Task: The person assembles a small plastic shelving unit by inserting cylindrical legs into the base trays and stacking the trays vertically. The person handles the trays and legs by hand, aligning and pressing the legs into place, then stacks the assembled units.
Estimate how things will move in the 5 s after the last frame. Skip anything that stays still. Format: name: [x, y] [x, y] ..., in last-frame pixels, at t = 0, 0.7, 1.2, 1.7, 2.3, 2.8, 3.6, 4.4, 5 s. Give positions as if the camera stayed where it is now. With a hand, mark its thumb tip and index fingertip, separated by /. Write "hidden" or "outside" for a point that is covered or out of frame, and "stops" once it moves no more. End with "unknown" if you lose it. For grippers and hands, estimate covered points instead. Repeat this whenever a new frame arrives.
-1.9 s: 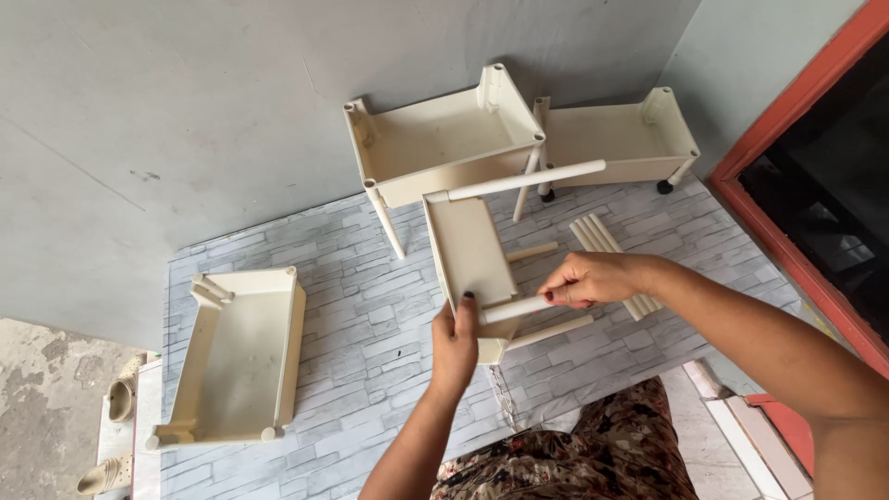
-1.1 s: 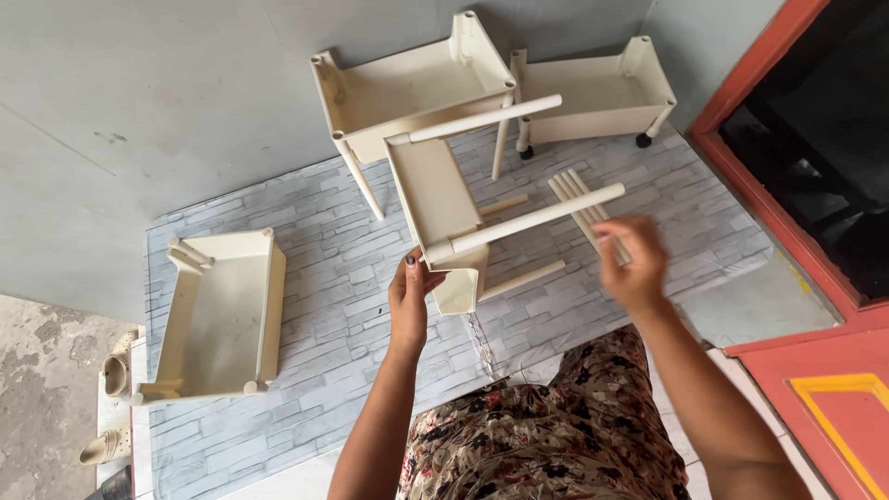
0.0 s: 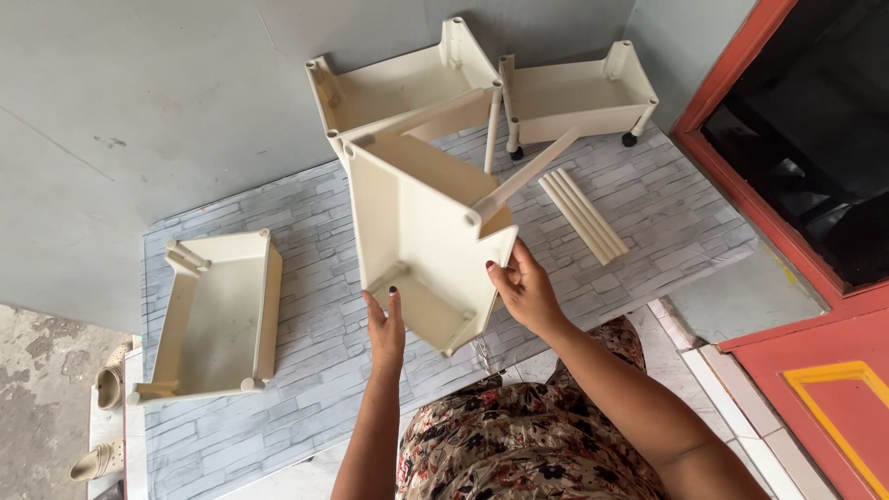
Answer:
cream plastic tray with legs: [428, 236] [466, 185] [469, 182] [465, 185] [464, 186] [467, 184] [479, 194] [473, 193] [469, 192]
cream cylindrical leg: [531, 169] [586, 217] [565, 222] [560, 229] [564, 233] [563, 233] [564, 270] [505, 311] [497, 314]
left hand: [396, 290]/[363, 292] [339, 223]/[363, 208] [395, 266]/[412, 263] [383, 267]/[417, 277] [375, 259]/[394, 287] [380, 257]/[401, 280] [371, 226]/[379, 217] [372, 238]/[375, 242] [484, 302]/[506, 297]
right hand: [487, 265]/[486, 236] [515, 224]/[529, 204] [512, 226]/[510, 222] [553, 236]/[571, 202] [564, 234]/[564, 206] [562, 235]/[564, 204] [575, 251]/[583, 233] [577, 253]/[579, 247] [560, 243]/[566, 226]

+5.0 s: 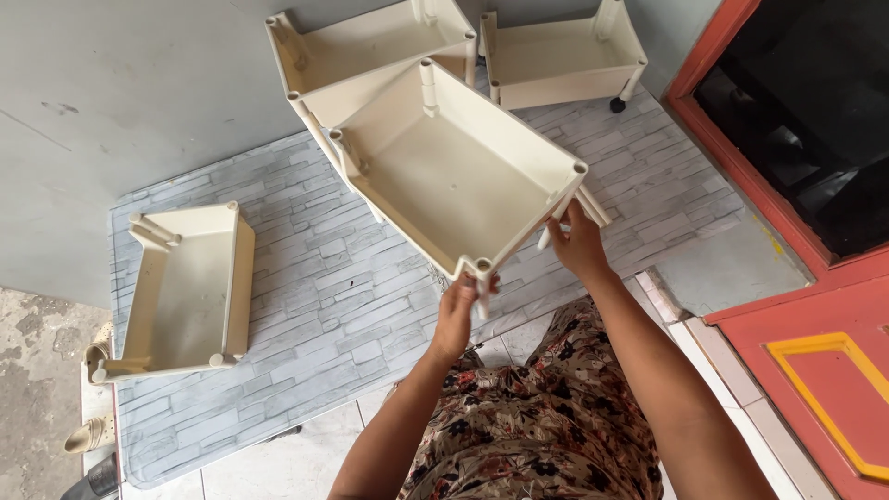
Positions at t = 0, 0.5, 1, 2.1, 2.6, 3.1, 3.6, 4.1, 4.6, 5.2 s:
cream plastic tray with legs: [453, 169] [447, 175] [445, 172] [439, 168] [431, 165] [439, 168] [422, 165] [439, 171] [415, 176] [438, 198]
cream cylindrical leg: [482, 296] [440, 306] [431, 300] [425, 296] [409, 284] [401, 286] [392, 285] [396, 288] [364, 288] [348, 271]
left hand: [468, 284]/[491, 279] [395, 281]/[447, 292] [383, 266]/[416, 246] [391, 257]/[381, 255] [539, 197]/[515, 202] [533, 205]/[508, 230] [521, 210]/[496, 229] [535, 238]/[505, 244] [490, 255]/[474, 254] [448, 315]/[437, 304]
right hand: [548, 222]/[554, 205] [580, 215]/[534, 208] [563, 211]/[519, 217] [536, 244]/[531, 218] [533, 245]/[527, 239] [534, 252]/[522, 268] [529, 245]/[511, 257] [530, 266]/[514, 276] [506, 266]/[489, 261] [529, 196]/[533, 171]

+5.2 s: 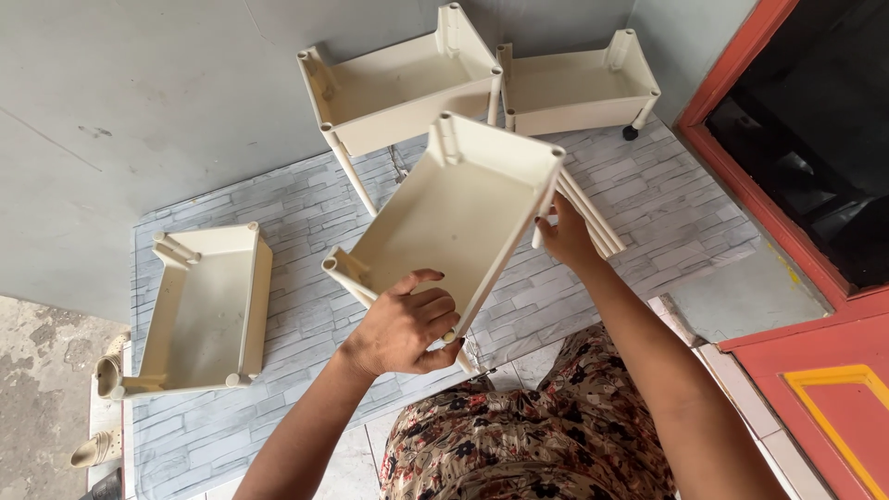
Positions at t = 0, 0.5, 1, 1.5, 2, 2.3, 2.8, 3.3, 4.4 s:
cream plastic tray with legs: [447, 222] [445, 183] [436, 185] [436, 191] [435, 184] [430, 187] [430, 192] [438, 194] [409, 212]
left hand: [457, 340]/[446, 328] [364, 247]/[368, 235] [546, 221]/[525, 206] [552, 231]/[538, 222] [551, 213]/[524, 217] [550, 199]/[521, 219] [556, 227]/[525, 232] [470, 198]/[452, 172] [277, 333]/[248, 304]
right hand: [538, 218]/[542, 193] [538, 235]/[541, 228] [525, 246]/[527, 238] [528, 255]/[533, 259] [516, 247]/[528, 221] [516, 244]/[528, 247] [515, 254]/[525, 267] [583, 204]/[573, 192] [523, 208]/[512, 180]

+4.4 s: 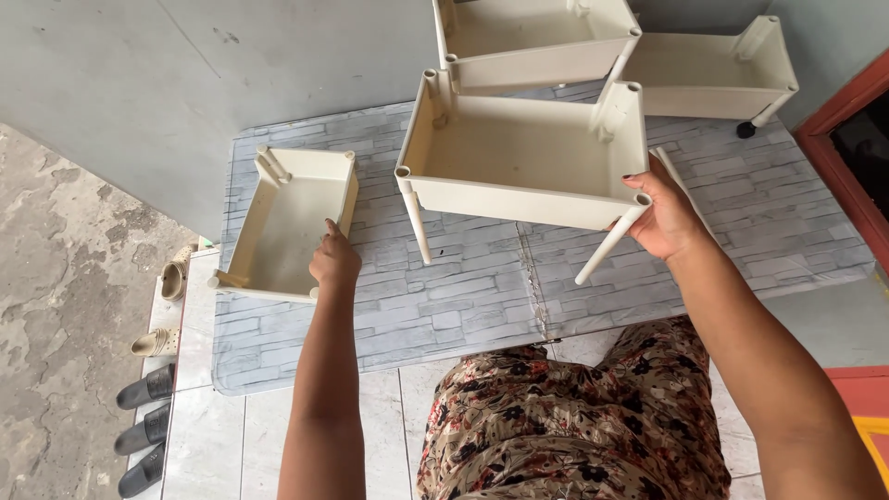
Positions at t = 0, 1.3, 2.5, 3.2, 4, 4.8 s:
cream plastic tray with legs: [521, 156] [321, 126] [309, 115] stops
cream plastic tray with capped corners: [292, 225] [65, 218] [545, 145] [585, 225] [604, 192] [557, 179]
left hand: [348, 254]/[326, 221] [155, 259]/[164, 227] [502, 257]/[527, 233] [536, 281]/[565, 268] [578, 197]/[587, 182] [552, 187]/[535, 142]
right hand: [631, 178]/[623, 149] [409, 129]/[413, 105] [710, 159]/[680, 132] [706, 231]/[682, 222] [698, 206]/[693, 187] [674, 244]/[674, 233]

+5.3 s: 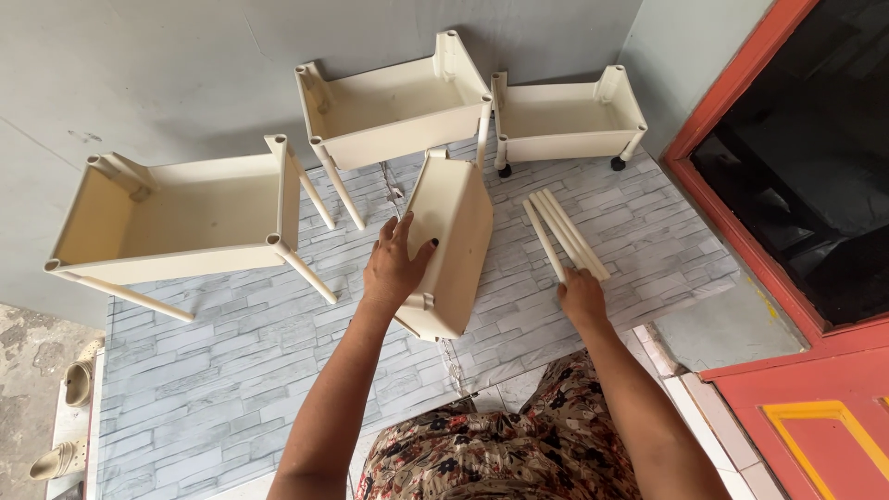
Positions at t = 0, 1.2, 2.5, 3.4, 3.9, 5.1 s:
cream plastic tray with capped corners: [444, 247] [428, 247] [428, 247] [439, 235] [439, 233] [472, 224]
cream cylindrical leg: [545, 240] [525, 300] [443, 284] [441, 285] [456, 282] [470, 329]
left hand: [432, 245]/[407, 213] [495, 282]/[500, 268] [341, 234]/[350, 228] [387, 272]/[412, 296] [398, 273]/[422, 295] [435, 303]/[435, 302]
right hand: [562, 285]/[565, 267] [576, 320]/[579, 304] [513, 314]/[497, 286] [516, 332]/[502, 306] [526, 315]/[504, 297] [511, 346]/[497, 331]

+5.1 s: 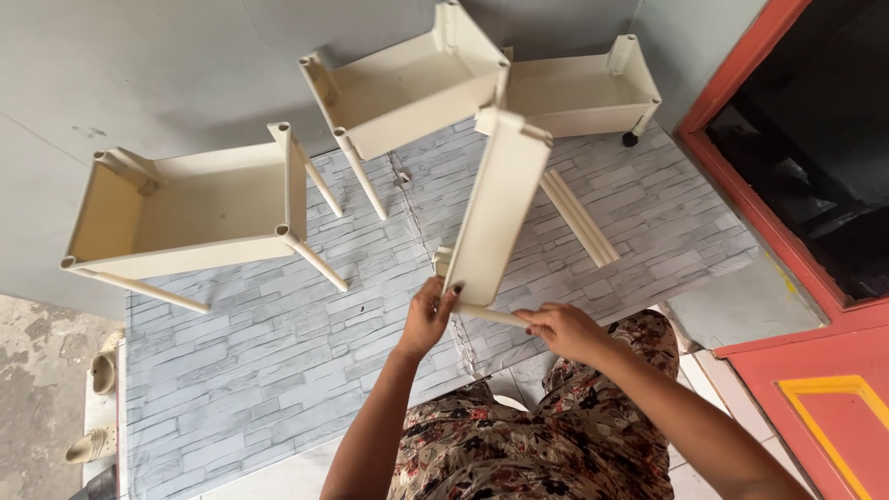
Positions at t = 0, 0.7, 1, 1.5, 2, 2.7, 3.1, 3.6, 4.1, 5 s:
cream plastic tray with capped corners: [493, 208] [451, 209] [447, 208] [437, 215] stops
cream cylindrical leg: [507, 319] [509, 309] [513, 296] [537, 292] stops
cream cylindrical leg: [578, 218] [578, 218] [578, 218] [578, 218] [577, 221] [582, 212] [578, 287] [564, 243] [590, 225] [563, 252]
left hand: [456, 289]/[455, 288] [441, 306]/[441, 297] [443, 301]/[442, 289] [450, 311]/[408, 280] [470, 328]/[436, 302] [530, 342]/[520, 309] [537, 283]/[524, 246] [518, 289]/[503, 254] [508, 313]/[495, 281] [527, 304]/[507, 264]
right hand: [532, 329]/[517, 315] [517, 302]/[503, 296] [512, 300]/[502, 287] [581, 261]/[580, 245] [578, 264]/[582, 248] [592, 273]/[593, 265] [588, 311]/[583, 300] [586, 301]/[584, 295] [598, 273]/[601, 271] [583, 286]/[584, 276]

